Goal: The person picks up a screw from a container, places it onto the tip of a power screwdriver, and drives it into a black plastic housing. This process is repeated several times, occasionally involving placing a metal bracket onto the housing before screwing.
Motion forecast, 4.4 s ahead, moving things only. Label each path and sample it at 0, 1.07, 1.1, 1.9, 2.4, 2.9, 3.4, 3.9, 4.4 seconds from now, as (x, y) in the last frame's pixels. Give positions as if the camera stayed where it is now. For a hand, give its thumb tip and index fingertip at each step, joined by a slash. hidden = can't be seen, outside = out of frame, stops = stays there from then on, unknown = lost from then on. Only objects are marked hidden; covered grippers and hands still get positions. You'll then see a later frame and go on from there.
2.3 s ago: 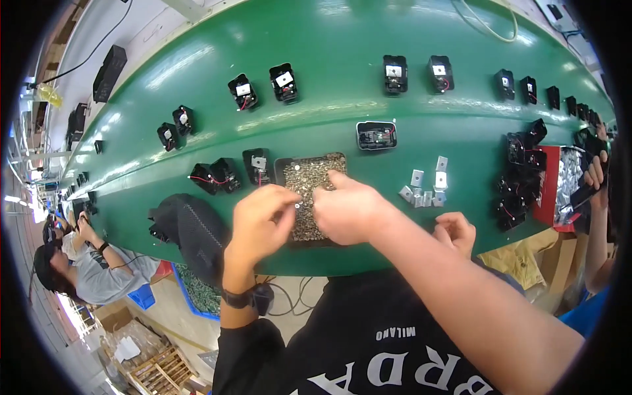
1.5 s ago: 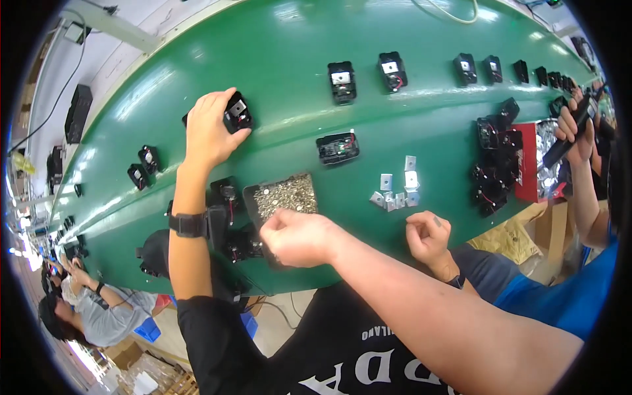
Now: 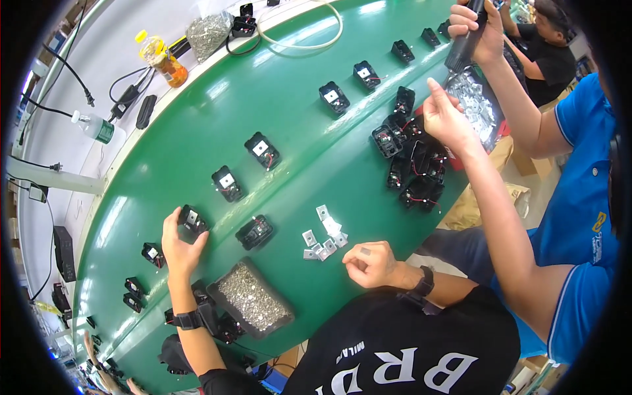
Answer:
black plastic housing with metal bracket: (193, 222) (282, 147) stops
left hand: (201, 235)/(178, 207) (295, 153)/(275, 109) (286, 160)/(267, 115) (244, 196)/(224, 162) (241, 207)/(214, 169) (240, 202)/(215, 168) (237, 206)/(213, 174) (234, 208)/(211, 177) (234, 210)/(210, 180)
right hand: (351, 260)/(349, 261) (355, 262)/(354, 262) (356, 261)/(354, 261) (348, 164)/(340, 156) (383, 99)/(362, 91) (385, 103)/(358, 90) (379, 105)/(356, 96) (374, 108)/(352, 98) (372, 109)/(349, 99)

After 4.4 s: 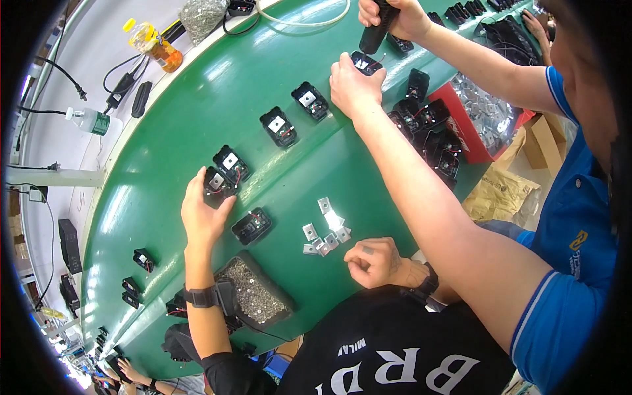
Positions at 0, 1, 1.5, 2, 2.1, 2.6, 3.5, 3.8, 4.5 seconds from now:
black power screwdriver: (378, 25) (378, 25) (378, 25) (378, 25) (378, 25) (378, 25) (378, 25) (378, 25) (410, 199)
black plastic housing with metal bracket: (217, 185) (215, 190) (214, 192) (214, 194) (213, 194) (215, 190) (201, 178) (191, 182) (209, 135)
black plastic housing with metal bracket: (230, 164) (230, 164) (230, 164) (230, 164) (230, 164) (221, 179) (203, 173) (195, 176) (211, 123)
left hand: (228, 199)/(203, 168) (226, 204)/(201, 174) (226, 206)/(201, 176) (227, 207)/(199, 176) (226, 208)/(197, 177) (232, 196)/(204, 157) (218, 182)/(195, 149) (208, 183)/(185, 151) (231, 138)/(202, 97)
right hand: (380, 91)/(355, 79) (373, 97)/(349, 89) (364, 118)/(342, 109) unknown

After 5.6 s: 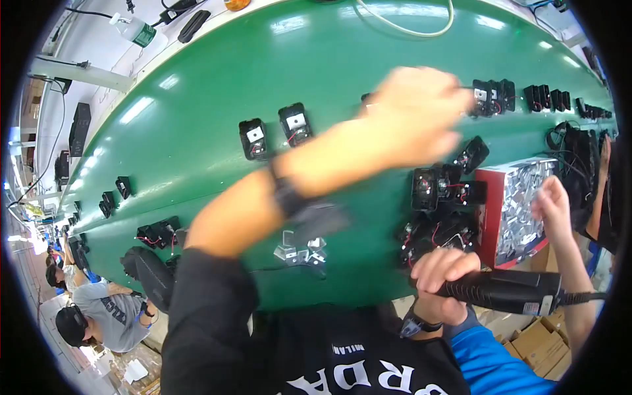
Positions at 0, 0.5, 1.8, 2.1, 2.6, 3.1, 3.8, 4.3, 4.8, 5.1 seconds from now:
black power screwdriver: (494, 290) (501, 217) (458, 309) (452, 288) (447, 290) (477, 243) (479, 90) (483, 74) stops
black plastic housing with metal bracket: (254, 139) (254, 139) (254, 139) (254, 139) (254, 139) (254, 139) (252, 134) (246, 135) (242, 135) (236, 137)
black plastic housing with metal bracket: (480, 99) (394, 111) stops
black plastic housing with metal bracket: (495, 97) (466, 80) stops
small silver screw: hidden hidden (211, 233) (217, 241) (231, 258) (226, 208) (225, 135) hidden hidden hidden
left hand: (444, 136)/(459, 98) (239, 152)/(234, 110) (209, 244)/(207, 235) (216, 253)/(225, 248) (217, 245)/(239, 256) (211, 247)/(244, 224) (250, 157)/(239, 109) (246, 154)/(235, 113) (244, 155)/(233, 121) (239, 155)/(227, 124)
right hand: (442, 305)/(454, 274) (403, 292)/(455, 178) (276, 361)/(239, 360) (233, 384)/(201, 390) (235, 384)/(199, 391) (236, 364)/(177, 342) (265, 148)/(203, 104) (273, 142)/(240, 104) (268, 155)/(242, 114) (265, 162)/(241, 120)

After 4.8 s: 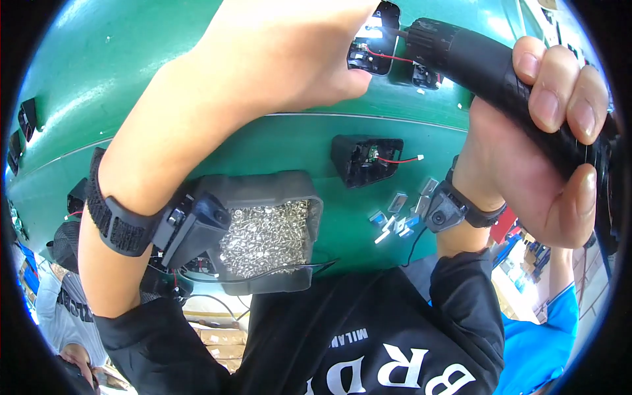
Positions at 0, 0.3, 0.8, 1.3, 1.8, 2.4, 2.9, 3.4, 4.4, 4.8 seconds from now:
black power screwdriver: (528, 97) (528, 100) (519, 92) (530, 100) (537, 180) (475, 224) (481, 255) (471, 260) (521, 120) (591, 238)
black plastic housing with metal bracket: (374, 39) (370, 37) (353, 37) (383, 55) (302, 2) stops
small silver screw: hidden hidden hidden hidden hidden (254, 152) (331, 176) (327, 177) (369, 48) (547, 186)
left hand: (367, 69)/(368, 9) (363, 67)/(365, 8) (349, 66)/(342, 9) (377, 79)/(374, 41) (313, 99)/(340, 44) (250, 161)/(247, 156) (327, 173)/(332, 164) (321, 180)/(330, 164) (347, 44)/outside (457, 140)/(494, 95)
right hand: (553, 187)/(568, 143) (550, 192)/(566, 148) (535, 194)/(554, 155) (535, 199)/(554, 168) (553, 278)/(575, 252) (470, 304)/(525, 282) (490, 322)/(527, 303) (474, 330)/(520, 313) (535, 187)/(597, 130) (563, 249)/(606, 223)

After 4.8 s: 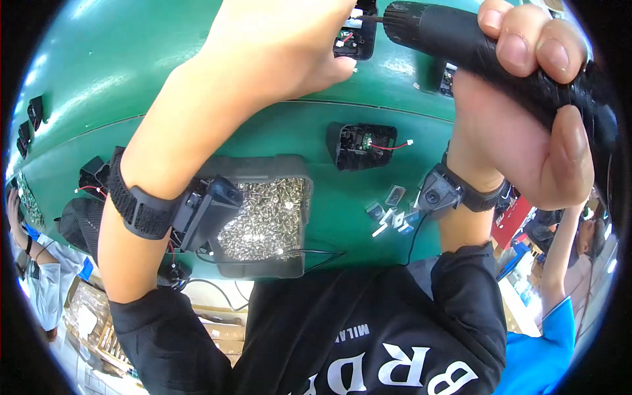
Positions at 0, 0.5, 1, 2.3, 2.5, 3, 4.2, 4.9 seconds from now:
black power screwdriver: (518, 64) (489, 2) outside (351, 131) (304, 127) (292, 145) (369, 106) (522, 70)
black plastic housing with metal bracket: outside outside outside outside outside outside outside (426, 25)
small silver screw: hidden hidden hidden hidden (160, 130) (209, 112) (250, 45) hidden
left hand: (323, 58)/(333, 5) (352, 18)/outside (318, 17)/outside (187, 121)/(181, 115) (168, 121)/(164, 120) (200, 116)/(199, 105) (234, 105)/(238, 57) (397, 41)/(418, 12)
right hand: (493, 115)/(513, 17) (512, 53)/outside (464, 23)/outside (347, 201)/(407, 153) (292, 190)/(328, 142) (291, 234)/(340, 193) (389, 206)/(473, 146) (537, 85)/(564, 54)

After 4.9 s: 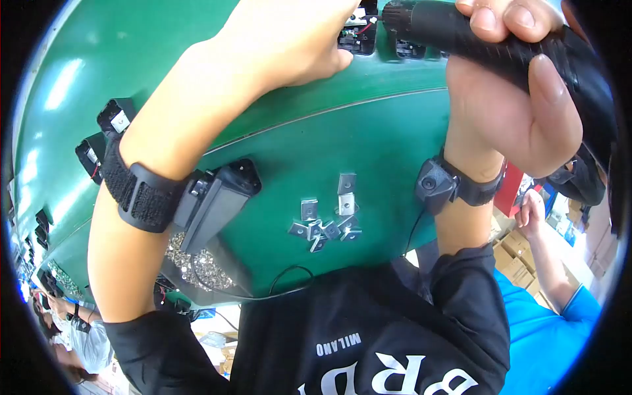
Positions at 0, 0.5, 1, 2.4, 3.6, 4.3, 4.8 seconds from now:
black power screwdriver: (513, 51) (510, 39) (499, 34) (512, 203) (466, 283) (470, 270) (474, 272)
black plastic housing with metal bracket: (359, 30) (362, 28) hidden (332, 26) stops
small silver screw: hidden hidden hidden hidden (309, 204) (325, 194) (317, 166)

